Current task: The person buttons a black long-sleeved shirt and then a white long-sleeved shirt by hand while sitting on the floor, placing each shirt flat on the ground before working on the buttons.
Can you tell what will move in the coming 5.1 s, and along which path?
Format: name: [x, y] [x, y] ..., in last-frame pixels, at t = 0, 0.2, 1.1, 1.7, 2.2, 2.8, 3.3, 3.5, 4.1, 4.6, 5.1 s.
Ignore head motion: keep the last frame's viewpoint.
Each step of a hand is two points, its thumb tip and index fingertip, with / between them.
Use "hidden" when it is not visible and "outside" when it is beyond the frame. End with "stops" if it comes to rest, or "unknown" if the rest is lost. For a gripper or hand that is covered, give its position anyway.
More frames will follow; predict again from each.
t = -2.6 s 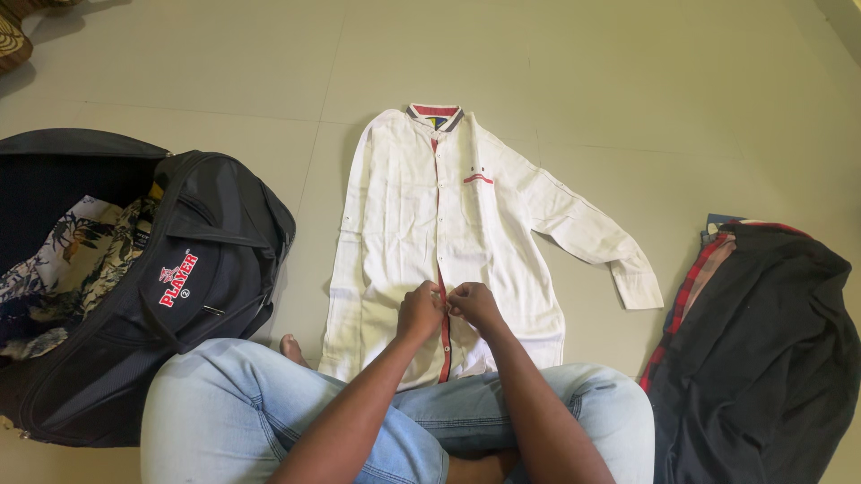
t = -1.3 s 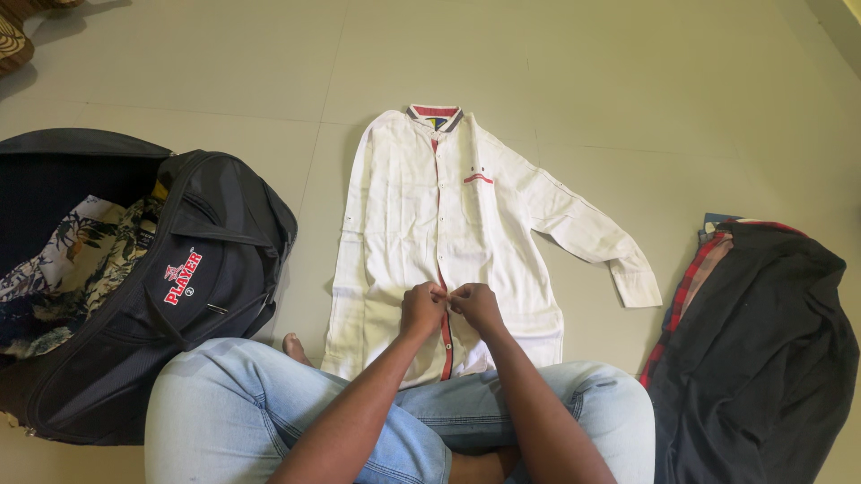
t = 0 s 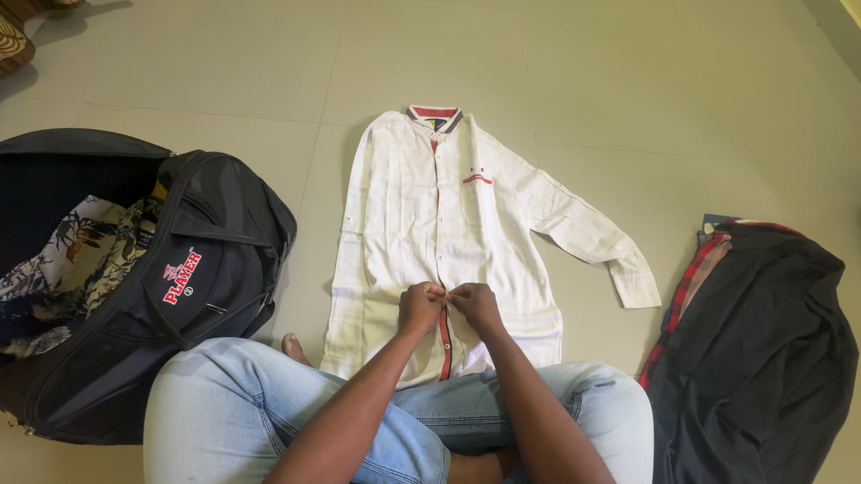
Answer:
white long-sleeved shirt with red trim: [444, 242] [445, 242] [445, 243] [444, 243] [445, 246] [442, 260] stops
left hand: [442, 300]/[442, 293] [442, 301]/[443, 295] [441, 302]/[441, 295] [428, 300]/[431, 295] [431, 302]/[422, 293] [418, 348]/[397, 279] [416, 343]/[401, 274] [419, 322]/[405, 277] [426, 310]/[419, 274] [433, 297]/[430, 287] [440, 293]/[439, 283]
right hand: [450, 299]/[453, 298] [450, 299]/[453, 299] [452, 304]/[455, 294] [463, 335]/[474, 296] [477, 324]/[487, 311] [485, 332]/[507, 300] [479, 330]/[503, 274] [470, 305]/[484, 285] [440, 295]/[447, 288] stops

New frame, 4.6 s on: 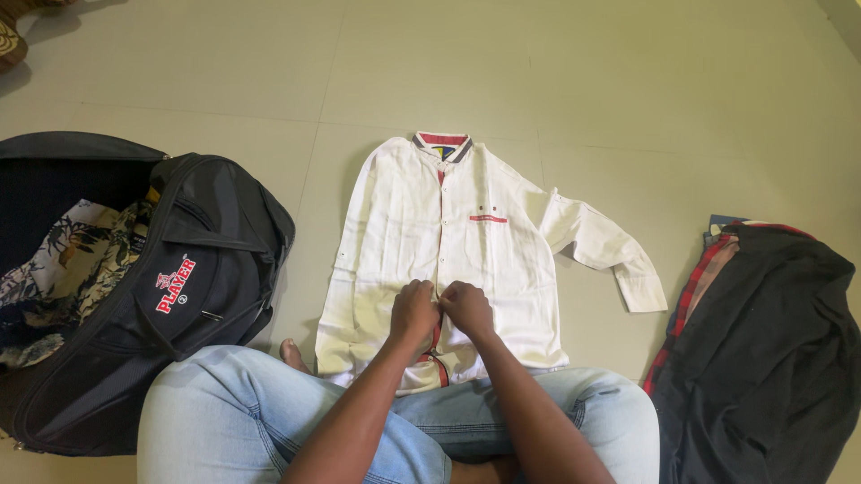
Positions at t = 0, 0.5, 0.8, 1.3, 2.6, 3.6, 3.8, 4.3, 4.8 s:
white long-sleeved shirt with red trim: [443, 265] [443, 266] [446, 267] [444, 266] [446, 266] [441, 278] stops
left hand: [434, 304]/[431, 293] [441, 299]/[440, 289] [439, 297]/[439, 291] [440, 299]/[441, 292] [427, 300]/[428, 291] [435, 309]/[409, 263] [438, 322]/[412, 266] [435, 299]/[430, 287] [437, 293]/[441, 288]
right hand: [443, 300]/[446, 299] [443, 296]/[447, 298] [444, 296]/[448, 296] [448, 296]/[449, 297] [470, 305]/[472, 298] [471, 301]/[494, 261] [470, 311]/[504, 268] [446, 296]/[451, 286] [442, 301]/[450, 289]

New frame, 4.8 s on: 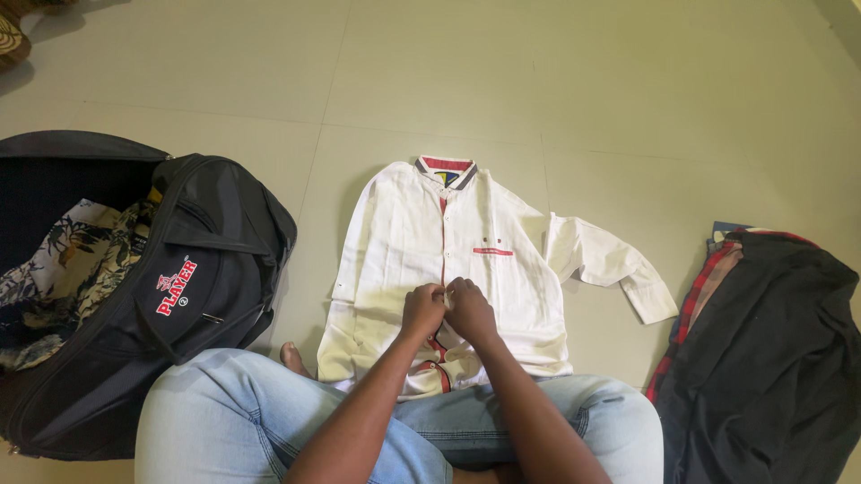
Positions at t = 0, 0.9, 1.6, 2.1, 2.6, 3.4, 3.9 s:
white long-sleeved shirt with red trim: [447, 284] [445, 283] [446, 282] [447, 281] [446, 280] [445, 287] [442, 301]
left hand: [439, 294]/[443, 290] [441, 295]/[439, 290] [442, 295]/[444, 287] [443, 290]/[443, 285] [441, 291]/[443, 284] [430, 304]/[399, 263] [429, 310]/[410, 269]
right hand: [443, 303]/[452, 290] [450, 294]/[451, 292] [451, 290]/[453, 288] [452, 289]/[454, 290] [456, 289]/[460, 289] [477, 306]/[515, 261] [473, 299]/[489, 272]

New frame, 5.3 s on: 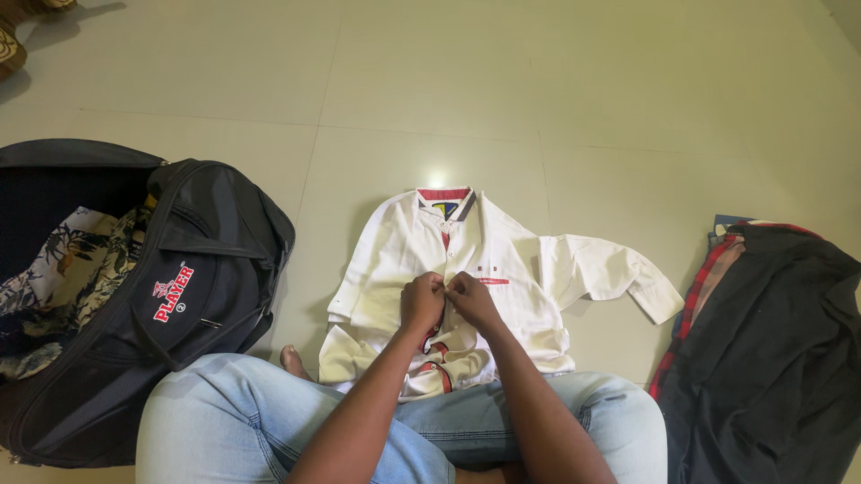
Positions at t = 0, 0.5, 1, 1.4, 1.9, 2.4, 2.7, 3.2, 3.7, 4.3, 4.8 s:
white long-sleeved shirt with red trim: [447, 298] [446, 297] [447, 296] [447, 298] [444, 298] [439, 310] [440, 309] [440, 315] [440, 307] stops
left hand: [441, 287]/[441, 280] [445, 284]/[444, 278] [445, 284]/[446, 278] [445, 285]/[446, 279] [434, 293]/[413, 258] [420, 314]/[386, 283] [433, 300]/[412, 263] [434, 313]/[412, 278] [432, 281]/[430, 264] [437, 284]/[432, 269] [439, 279]/[435, 270]
right hand: [447, 290]/[452, 291] [450, 285]/[454, 284] [452, 283]/[454, 284] [453, 282]/[453, 287] [474, 286]/[497, 257] [478, 312]/[497, 286] [458, 296]/[475, 263] [459, 311]/[472, 277] [440, 290]/[447, 271] [448, 282]/[450, 278] [450, 284]/[449, 279]

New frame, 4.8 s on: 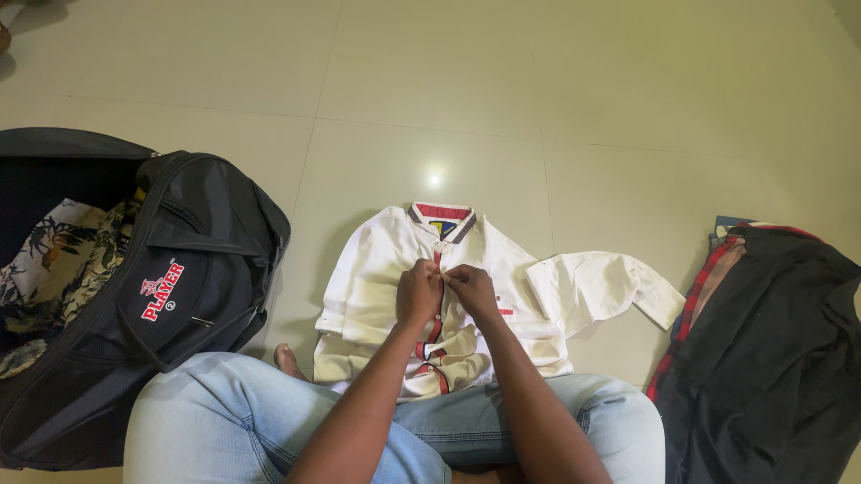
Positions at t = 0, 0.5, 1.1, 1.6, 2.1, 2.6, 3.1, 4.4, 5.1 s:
white long-sleeved shirt with red trim: [441, 307] [442, 306] [443, 307] [442, 307] [443, 307] [443, 307] [442, 307] [432, 289] [438, 278]
left hand: [438, 277]/[434, 268] [440, 277]/[436, 270] [438, 279]/[437, 271] [438, 278]/[439, 271] [441, 280]/[442, 272] [437, 278]/[440, 268] [431, 274]/[434, 265] [422, 221]/[404, 195] [431, 142]/[429, 137]
right hand: [449, 282]/[448, 277] [445, 277]/[446, 272] [445, 276]/[447, 274] [445, 277]/[448, 275] [446, 277]/[449, 280] [448, 275]/[448, 277] [457, 271]/[458, 272] [465, 309]/[464, 271] [480, 281]/[480, 260]

